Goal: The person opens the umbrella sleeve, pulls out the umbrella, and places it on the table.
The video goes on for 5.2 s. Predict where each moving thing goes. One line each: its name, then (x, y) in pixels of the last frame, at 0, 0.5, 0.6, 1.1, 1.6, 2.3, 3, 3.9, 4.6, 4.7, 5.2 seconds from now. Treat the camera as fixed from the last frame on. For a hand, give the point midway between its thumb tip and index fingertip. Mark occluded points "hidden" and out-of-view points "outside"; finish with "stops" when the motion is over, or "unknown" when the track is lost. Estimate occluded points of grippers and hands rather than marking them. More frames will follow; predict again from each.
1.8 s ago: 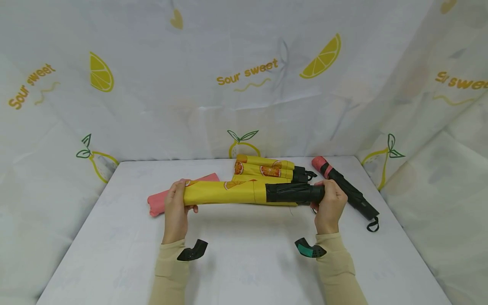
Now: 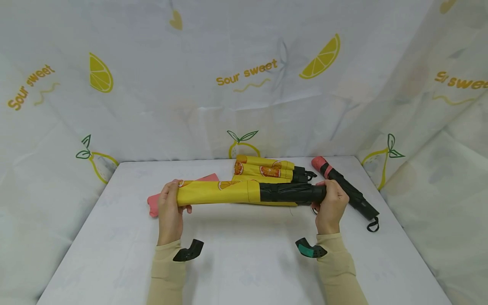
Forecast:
yellow orange-print umbrella sleeve: (218, 192) (212, 192) (212, 192) (209, 192) (205, 192) (198, 192) (189, 192) (192, 199) (187, 200) stops
black umbrella with yellow tip: (284, 192) (284, 192) (284, 192) (283, 192) (284, 191) (285, 190) (289, 186) (294, 180) (311, 174) (313, 175) (328, 178)
left hand: (184, 182) (177, 181) (176, 181) (174, 182) (170, 182) (160, 183) (154, 187) (158, 192) (147, 197) stops
right hand: (328, 184) (329, 183) (330, 183) (329, 183) (332, 183) (335, 183) (339, 182) (343, 182) (354, 188) (355, 189) (364, 197)

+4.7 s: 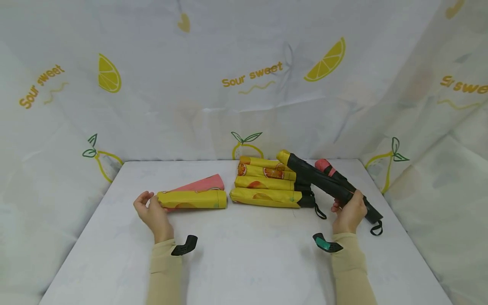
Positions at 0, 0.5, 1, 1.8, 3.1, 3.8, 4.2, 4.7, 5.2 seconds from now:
black umbrella with yellow tip: (317, 177) (332, 180) (336, 185) (332, 183) (328, 185) stops
left hand: (154, 195) (155, 195) (156, 195) (157, 195) (200, 190) (235, 201) (237, 201) (235, 201) (234, 200)
right hand: (358, 192) (367, 200) (373, 200) (371, 196) (338, 191) (321, 196) (318, 203) (316, 202) (307, 205)

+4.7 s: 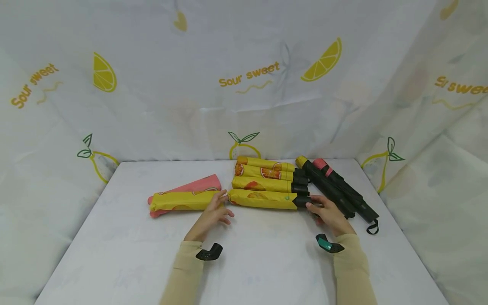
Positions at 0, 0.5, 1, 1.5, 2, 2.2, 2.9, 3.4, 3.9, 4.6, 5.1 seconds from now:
yellow mango-print umbrella sleeve: (263, 199) (259, 202) (256, 205) (252, 217) (248, 225) (249, 226) (253, 228) (254, 229) (254, 228) (251, 227) (249, 227)
black umbrella with yellow tip: (271, 200) (268, 203) (265, 205) (260, 218) (256, 225) (257, 226) (260, 230) (261, 230) (263, 229) (266, 228) (267, 229)
left hand: (233, 201) (231, 200) (228, 203) (219, 209) (222, 213) (223, 215) (224, 216) (225, 216) (223, 216) (220, 215) (218, 215)
right hand: (313, 201) (304, 204) (303, 202) (306, 214) (300, 219) (299, 220) (302, 221) (306, 222) (308, 222) (312, 222) (313, 221)

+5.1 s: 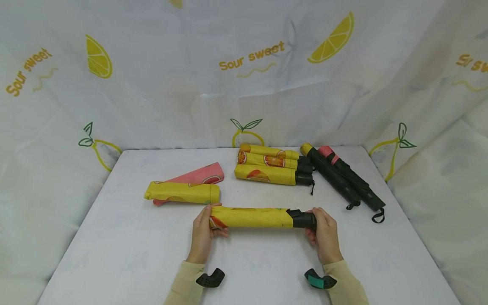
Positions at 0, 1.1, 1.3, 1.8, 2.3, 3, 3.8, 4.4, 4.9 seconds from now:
yellow mango-print umbrella sleeve: (252, 218) (248, 217) (248, 218) (246, 219) (245, 218) (244, 218) (243, 218) (240, 218) (238, 217)
left hand: (221, 205) (217, 206) (217, 206) (215, 206) (214, 206) (214, 206) (212, 206) (210, 206) (208, 206)

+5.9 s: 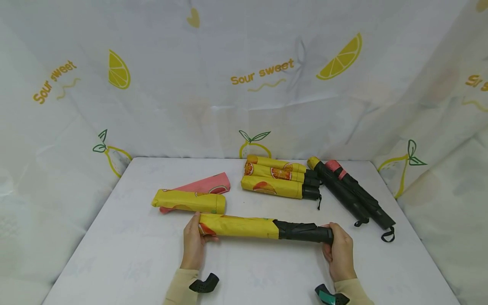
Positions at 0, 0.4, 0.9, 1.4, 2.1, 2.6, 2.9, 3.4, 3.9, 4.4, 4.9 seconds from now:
yellow mango-print umbrella sleeve: (239, 227) (237, 226) (235, 225) (233, 224) (227, 224) (224, 222) (222, 220) (212, 216) (209, 214) stops
black umbrella with yellow tip: (287, 230) (288, 230) (289, 229) (291, 229) (292, 229) (294, 228) (297, 226) (305, 216) (325, 208) (355, 206) (355, 204)
left hand: (209, 214) (206, 214) (205, 214) (203, 214) (197, 214) (194, 214) (189, 214) (180, 212) stops
right hand: (334, 227) (335, 226) (337, 226) (337, 226) (339, 225) (341, 225) (345, 225) (352, 224) (370, 228) (401, 235) (397, 229)

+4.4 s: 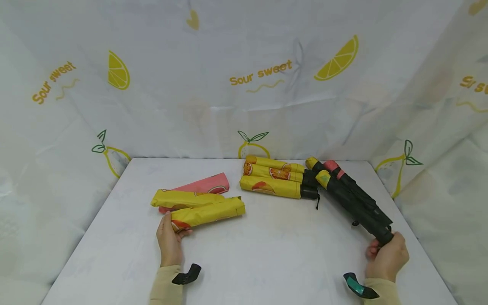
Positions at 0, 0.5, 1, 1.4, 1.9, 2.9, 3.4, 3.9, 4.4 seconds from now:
black umbrella with yellow tip: (333, 183) (333, 183) (333, 183) (333, 183) (336, 184) (343, 185) (344, 183) (345, 184) (362, 189)
black umbrella with yellow tip: (353, 205) (352, 204) (347, 204) (342, 198) (340, 188) (339, 185) (332, 187) (335, 189) (349, 193)
black umbrella with pink tip: (358, 192) (358, 192) (358, 192) (358, 192) (358, 192) (358, 192) (362, 186) (364, 188) (378, 190)
right hand: (398, 234) (394, 228) (378, 230) (371, 223) (370, 214) (358, 207) (347, 196) (347, 197) (364, 205)

